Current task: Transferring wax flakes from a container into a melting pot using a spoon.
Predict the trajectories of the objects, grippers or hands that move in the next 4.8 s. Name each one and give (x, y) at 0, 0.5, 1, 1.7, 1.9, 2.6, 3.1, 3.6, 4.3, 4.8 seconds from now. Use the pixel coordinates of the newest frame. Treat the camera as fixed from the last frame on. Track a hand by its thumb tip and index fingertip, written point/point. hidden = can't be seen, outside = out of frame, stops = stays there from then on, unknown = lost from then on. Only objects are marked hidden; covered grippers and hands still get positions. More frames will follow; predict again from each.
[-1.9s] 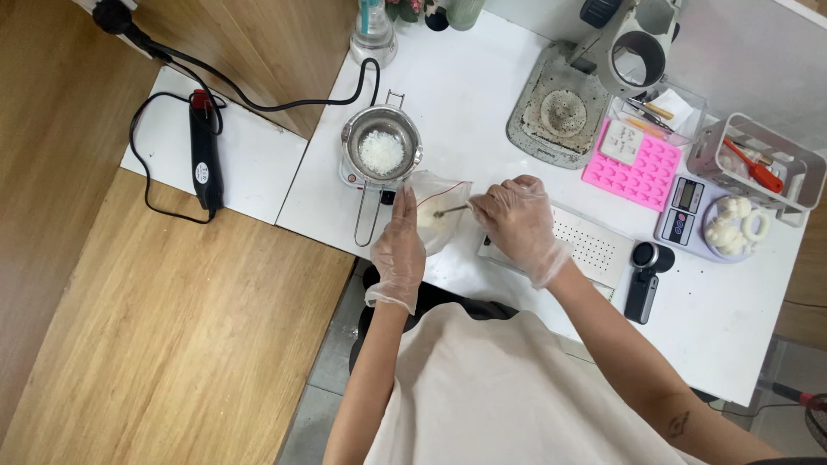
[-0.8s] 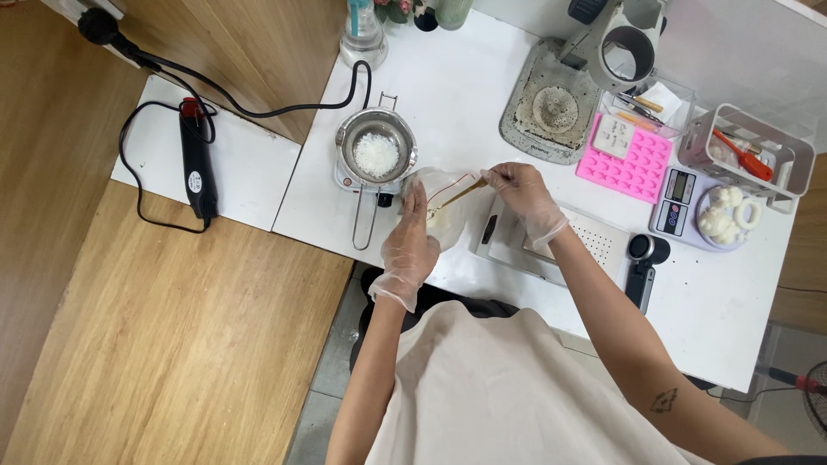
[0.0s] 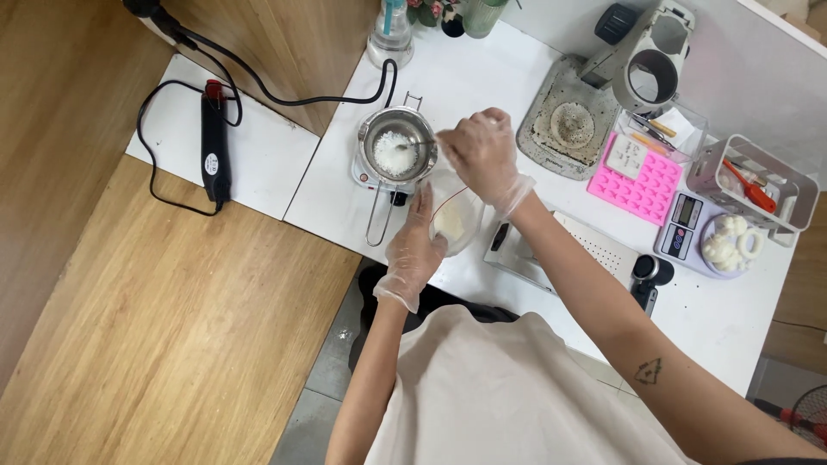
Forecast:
long gold spoon: (424, 142) (494, 201) (462, 207) (469, 206) (478, 203) (483, 157) (441, 143) (473, 207) (466, 205) (481, 198)
left hand: (438, 240)/(427, 184) (449, 233)/(444, 208) (440, 241)/(444, 196) (444, 243)/(448, 192) (444, 244)/(445, 191) stops
right hand: (437, 138)/(444, 139) (525, 190)/(530, 198) (482, 194)/(485, 195) (490, 196)/(489, 199) (503, 193)/(500, 198) (529, 139)/(525, 151) (465, 135)/(465, 141) (488, 204)/(492, 204) (485, 193)/(486, 199) (513, 183)/(510, 191)

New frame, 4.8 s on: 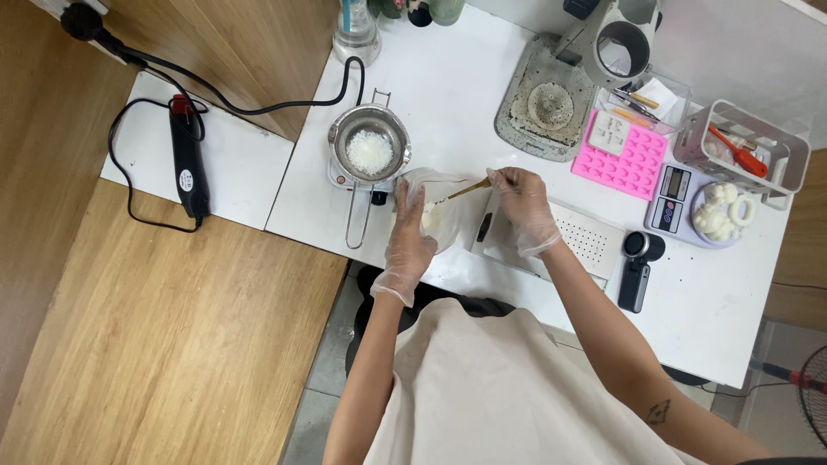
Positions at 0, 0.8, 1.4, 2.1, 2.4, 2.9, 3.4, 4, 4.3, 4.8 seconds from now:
long gold spoon: (461, 192) (404, 120) (472, 184) (444, 203) (451, 200) (468, 189) (394, 151) (466, 206) (451, 207) (453, 203)
left hand: (429, 240)/(422, 184) (422, 243)/(414, 186) (419, 244)/(412, 186) (432, 242)/(429, 188) (431, 242)/(427, 187) (423, 242)/(413, 182) (419, 246)/(412, 188) (436, 244)/(427, 186) (448, 245)/(442, 188) (440, 243)/(433, 186)
right hand: (491, 175)/(489, 183) (430, 96)/(427, 110) (511, 165)/(511, 180) (462, 191)/(462, 191) (474, 186)/(472, 189) (507, 169)/(502, 175) (416, 140)/(419, 143) (493, 192)/(501, 204) (463, 201)/(467, 205) (476, 190)/(474, 193)

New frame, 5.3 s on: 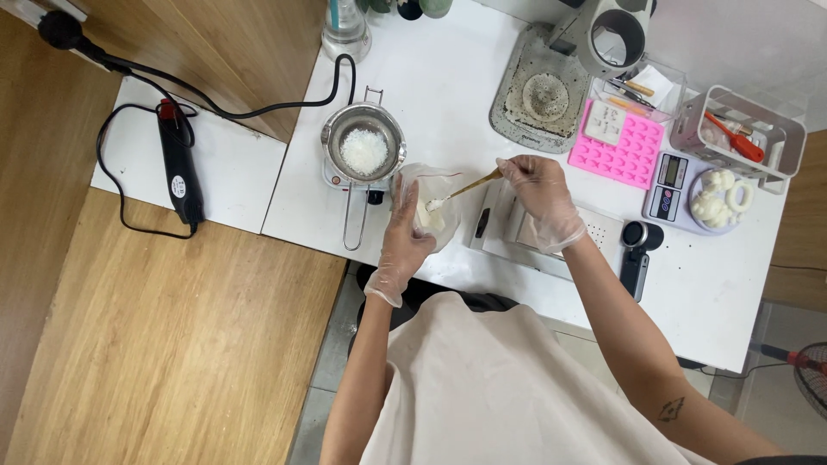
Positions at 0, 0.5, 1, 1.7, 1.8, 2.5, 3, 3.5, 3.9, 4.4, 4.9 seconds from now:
long gold spoon: (465, 189) (409, 122) (422, 129) (441, 190) (439, 189) (453, 182) (437, 147) (381, 134) (450, 190) stops
left hand: (428, 238)/(417, 177) (421, 239)/(411, 181) (420, 239)/(409, 180) (447, 241)/(439, 187) (444, 239)/(433, 187) (432, 238)/(419, 179) (416, 237)/(399, 180) (417, 240)/(400, 177) (426, 239)/(411, 179) (447, 243)/(436, 190) (441, 240)/(429, 185)
right hand: (503, 167)/(500, 174) (453, 94)/(446, 106) (460, 114)/(464, 132) (446, 188)/(449, 190) (444, 185)/(446, 187) (480, 164)/(477, 167) (477, 108)/(474, 121) (396, 129)/(406, 133) (472, 170)/(480, 178) (448, 190)/(454, 192) (458, 180)/(458, 182)

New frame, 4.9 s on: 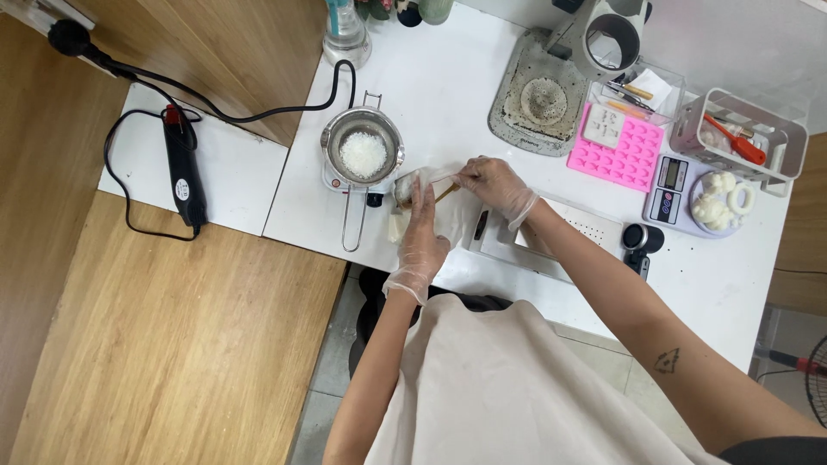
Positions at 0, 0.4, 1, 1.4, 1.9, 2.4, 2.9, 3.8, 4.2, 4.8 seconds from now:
long gold spoon: (445, 192) (452, 185) (444, 157) (381, 128) (451, 182) (445, 189) (446, 190) (453, 162) (379, 134) (455, 177)
clear zip bag of wax flakes: (437, 207) (436, 207) (425, 210) (424, 211) (429, 210) (436, 209) (438, 205) (419, 210) (418, 210) (428, 210)
left hand: (440, 240)/(428, 185) (434, 240)/(420, 179) (417, 238)/(402, 180) (416, 237)/(403, 182) (425, 239)/(407, 177) (449, 241)/(442, 183) (444, 237)/(431, 181) (411, 239)/(394, 179) (412, 240)/(394, 178) (421, 239)/(404, 179)
right hand: (457, 180)/(457, 182) (476, 168)/(471, 174) (473, 125)/(474, 136) (395, 113)/(404, 117) (476, 158)/(494, 168) (446, 188)/(451, 187) (459, 180)/(458, 179) (488, 131)/(486, 143) (403, 118)/(411, 124) (490, 153)/(499, 165)

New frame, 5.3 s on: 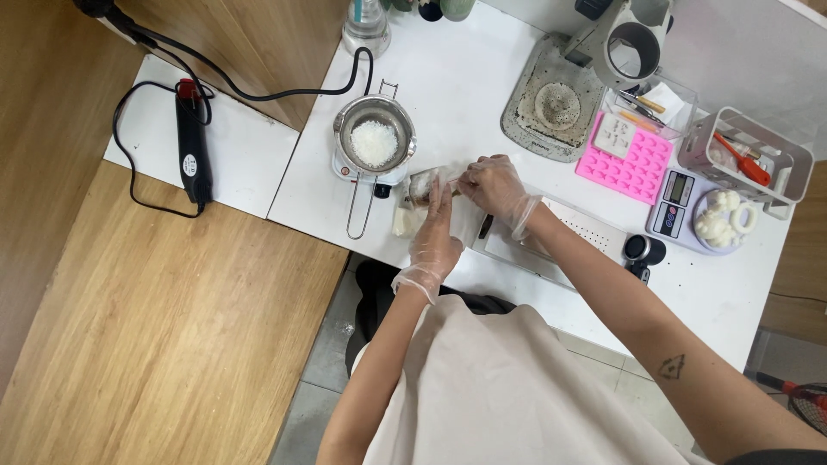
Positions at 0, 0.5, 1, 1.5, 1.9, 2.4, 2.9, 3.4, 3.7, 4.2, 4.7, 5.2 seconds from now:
long gold spoon: (452, 192) (456, 190) (462, 175) (414, 118) (410, 125) (452, 201) (454, 198) (457, 192) (459, 187) (459, 150) (391, 121) (460, 152)
left hand: (453, 241)/(447, 183) (446, 239)/(437, 181) (421, 236)/(403, 172) (418, 236)/(399, 174) (419, 235)/(402, 174) (443, 241)/(426, 179) (466, 245)/(448, 187) (455, 244)/(442, 183) (443, 244)/(428, 181) (421, 234)/(403, 172) (420, 236)/(405, 177) (428, 237)/(410, 175)
right hand: (456, 186)/(466, 187) (483, 175)/(480, 175) (499, 150)/(497, 157) (453, 93)/(451, 106) (431, 121)/(440, 124) (465, 191)/(477, 194) (457, 196)/(458, 193) (475, 181)/(472, 183) (488, 171)/(481, 173) (498, 125)/(497, 134) (409, 118)/(410, 112) (496, 132)/(502, 156)

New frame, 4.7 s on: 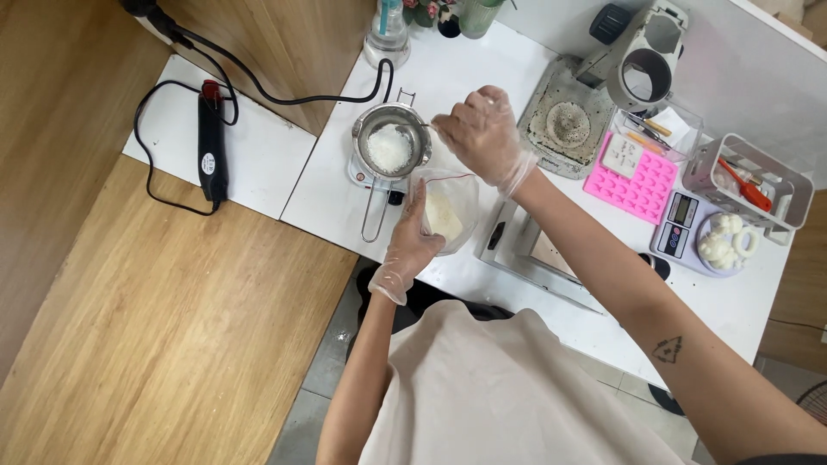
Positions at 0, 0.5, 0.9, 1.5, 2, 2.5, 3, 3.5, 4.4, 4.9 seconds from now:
long gold spoon: (417, 125) (484, 158) (468, 208) (468, 203) (472, 197) (475, 159) (407, 132) (404, 141) (400, 143) (411, 133)
left hand: (437, 239)/(425, 181) (445, 241)/(430, 179) (465, 247)/(452, 186) (468, 252)/(457, 191) (456, 249)/(445, 189) (435, 243)/(420, 178) (447, 244)/(431, 180) (427, 241)/(441, 206) (391, 225)/(377, 193) (381, 224)/(371, 193)
right hand: (435, 122)/(436, 117) (520, 140)/(525, 163) (481, 198)/(488, 199) (483, 193)/(481, 195) (504, 180)/(497, 183) (513, 134)/(510, 144) (430, 125)/(436, 130) (426, 130)/(431, 131) (415, 143)/(412, 144) (426, 137)/(424, 138)

